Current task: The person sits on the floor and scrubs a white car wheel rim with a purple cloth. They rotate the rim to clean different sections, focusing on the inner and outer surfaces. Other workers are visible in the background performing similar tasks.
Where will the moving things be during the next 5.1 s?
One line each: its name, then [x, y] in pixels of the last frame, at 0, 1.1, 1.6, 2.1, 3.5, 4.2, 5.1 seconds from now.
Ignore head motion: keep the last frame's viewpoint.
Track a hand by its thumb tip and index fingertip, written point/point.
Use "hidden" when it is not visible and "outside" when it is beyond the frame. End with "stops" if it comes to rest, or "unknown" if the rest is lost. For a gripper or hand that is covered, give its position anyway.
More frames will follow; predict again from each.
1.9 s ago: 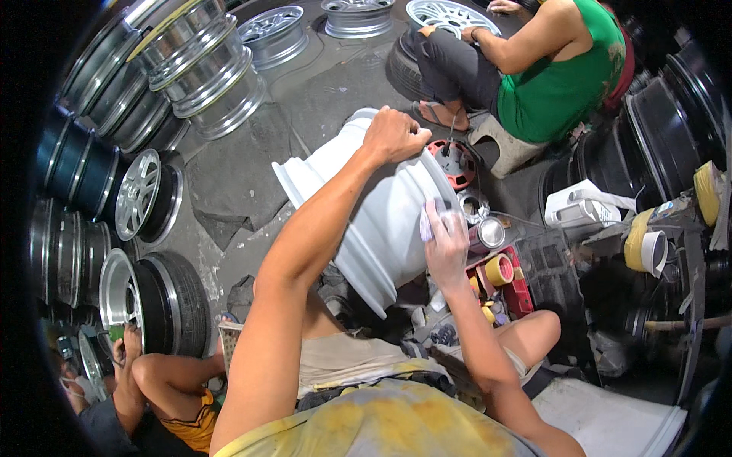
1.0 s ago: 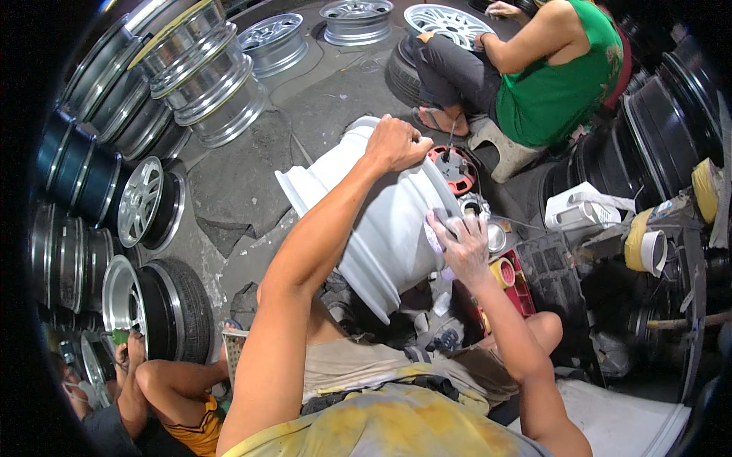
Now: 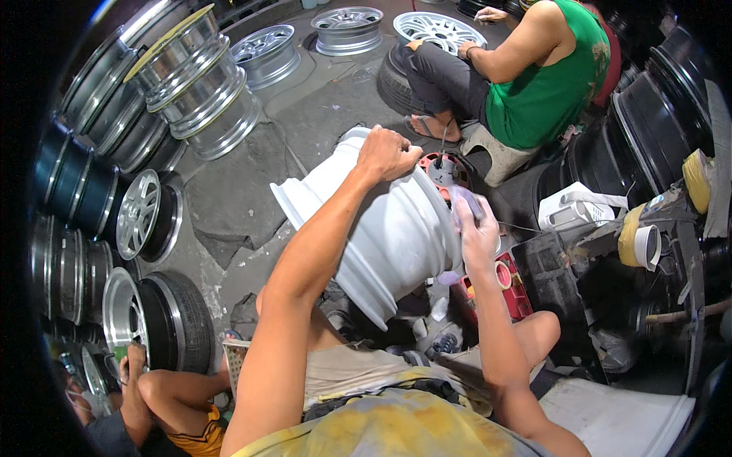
purple sanding cloth: [464, 205] [447, 233] [443, 223] [443, 217] [440, 238] [445, 232] [445, 239]
right hand: [456, 200]/[454, 192] [429, 221]/[442, 221] [429, 211]/[441, 223] [431, 210]/[444, 223] [429, 222]/[442, 231] stops

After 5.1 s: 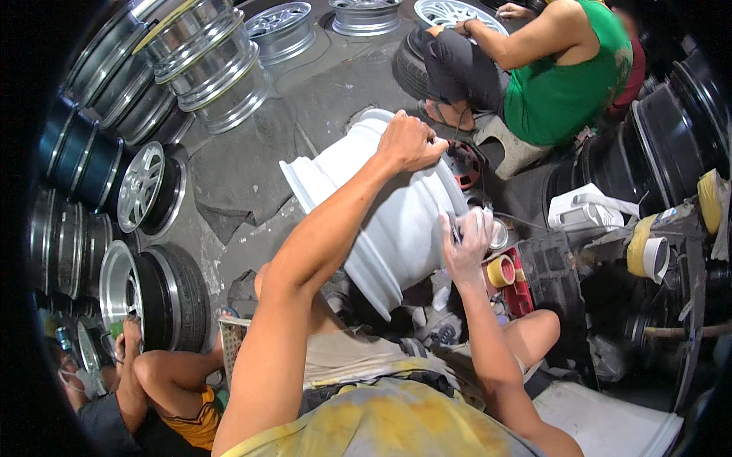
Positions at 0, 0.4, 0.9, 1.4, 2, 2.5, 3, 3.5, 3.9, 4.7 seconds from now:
white wheel rim: [373, 209] [374, 210] [374, 212] [379, 212] [376, 210] [372, 213] [374, 210] [371, 212] [376, 209] [386, 217]
purple sanding cloth: [455, 230] [447, 210] [457, 230] [452, 200] [451, 207] [453, 222] [450, 203] [450, 221] [453, 221] [470, 275]
left hand: [439, 148]/[425, 146] [439, 144]/[426, 144] [438, 144]/[424, 144] [434, 144]/[423, 144] [437, 141]/[423, 145] [437, 143]/[424, 144] [440, 144]/[427, 144] [437, 144]/[424, 145] [429, 134]/[413, 141] [424, 202]/[402, 158]
right hand: [443, 214]/[456, 223] [438, 204]/[453, 216] [440, 215]/[458, 224] [436, 196]/[461, 212] [437, 204]/[458, 221] [440, 209]/[460, 225] [438, 204]/[460, 218] [439, 210]/[460, 224] [440, 215]/[460, 226] [481, 261]/[476, 262]

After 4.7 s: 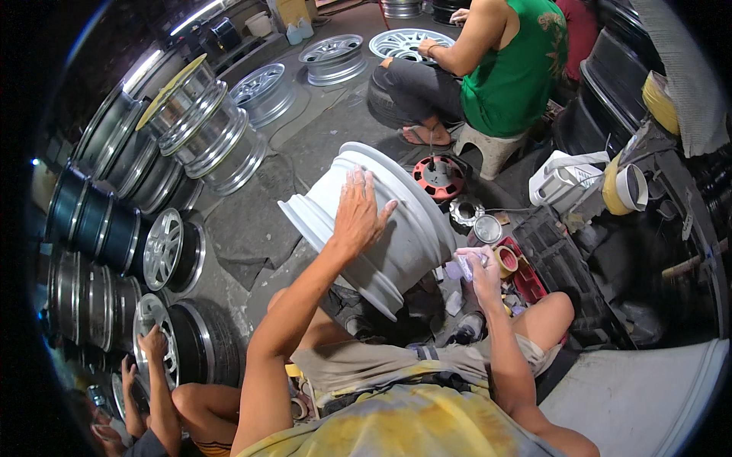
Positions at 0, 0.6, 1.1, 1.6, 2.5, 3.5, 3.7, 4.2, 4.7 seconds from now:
purple sanding cloth: [462, 266] [449, 259] [441, 263] [443, 240] [413, 211] [420, 227] [418, 222] [417, 204] [425, 221]
left hand: [400, 208]/[373, 176] [427, 253]/[426, 250] [422, 253]/[418, 259] [384, 161]/[376, 164] [389, 141]/[380, 150] [388, 143]/[379, 151] [391, 144]/[382, 153] stops
right hand: [469, 250]/[466, 254] [455, 242]/[449, 245] [442, 257]/[437, 253] [440, 245]/[443, 233] [415, 224]/[410, 201] [423, 234]/[417, 213] [423, 230]/[415, 209] [417, 225]/[416, 200] [424, 234]/[419, 211]

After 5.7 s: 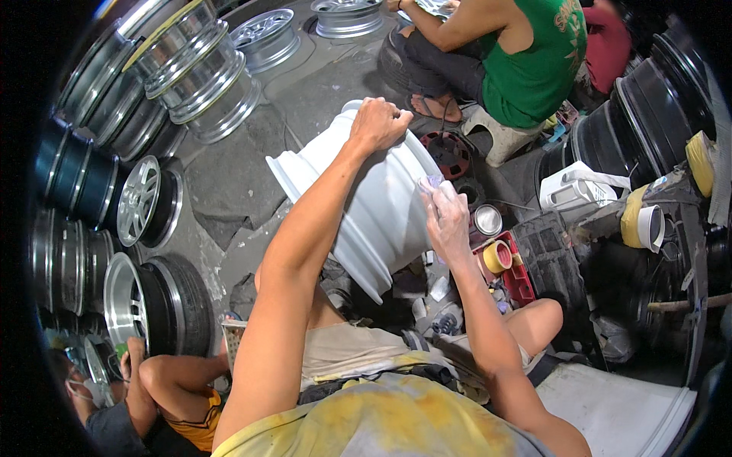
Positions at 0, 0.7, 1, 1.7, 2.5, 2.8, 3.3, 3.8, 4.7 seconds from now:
purple sanding cloth: [429, 186] [421, 216] [420, 194] [434, 220] [471, 249] [461, 250] [447, 253] [436, 258] [431, 295]
left hand: [406, 115]/[395, 118] [402, 114]/[388, 119] [401, 115]/[388, 119] [407, 118]/[394, 123] [429, 230]/[413, 188] [422, 236]/[412, 201] [430, 253]/[427, 250] [425, 260]/[419, 268] [429, 281]/[431, 272]
right hand: [431, 206]/[427, 185] [426, 224]/[422, 201] [422, 210]/[421, 186] [433, 231]/[430, 208] [464, 249]/[464, 244] [470, 242]/[463, 242] [452, 248]/[445, 251] [441, 259]/[437, 264] [441, 285]/[411, 289]

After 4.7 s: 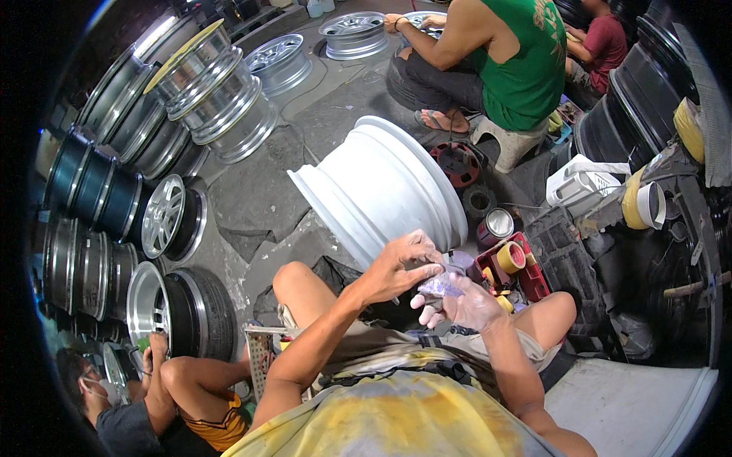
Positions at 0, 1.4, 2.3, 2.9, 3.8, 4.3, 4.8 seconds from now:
purple sanding cloth: [441, 286] [409, 186] [413, 190] [417, 201] [411, 195] [414, 203] [419, 209]
left hand: [439, 272]/[441, 264] [410, 122]/[400, 126] [412, 126]/[404, 130] stops
right hand: [451, 276]/[423, 281] [413, 207]/[405, 184] [422, 204]/[410, 184] [417, 215]/[410, 196] [415, 215]/[406, 196] [419, 214]/[412, 196] [419, 221]/[409, 204]

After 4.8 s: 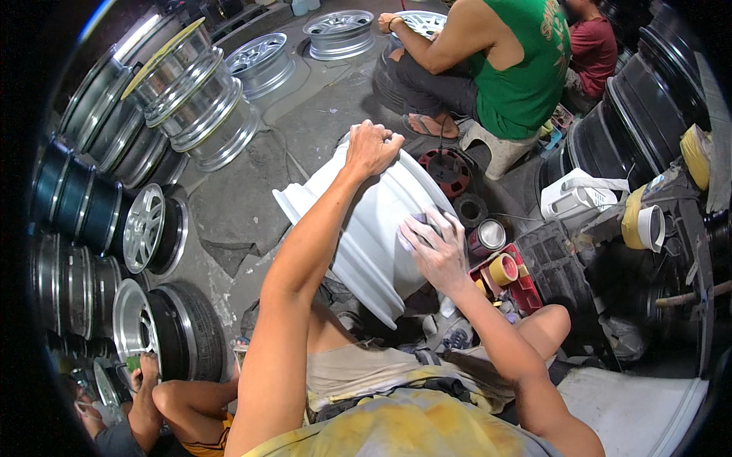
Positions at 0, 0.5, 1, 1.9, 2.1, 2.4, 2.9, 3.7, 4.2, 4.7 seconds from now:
purple sanding cloth: [413, 230] [400, 208] [416, 235] [474, 190] [470, 196] [460, 211] [422, 221] [427, 228] [418, 216] [418, 211]
right hand: [413, 242]/[403, 225] [408, 233]/[398, 215] [415, 251]/[405, 232] [480, 190]/[463, 187] [470, 197]/[464, 192] [452, 213]/[451, 212] [418, 233]/[416, 216] [425, 236]/[414, 217] [424, 233]/[411, 214] [419, 226]/[408, 210]

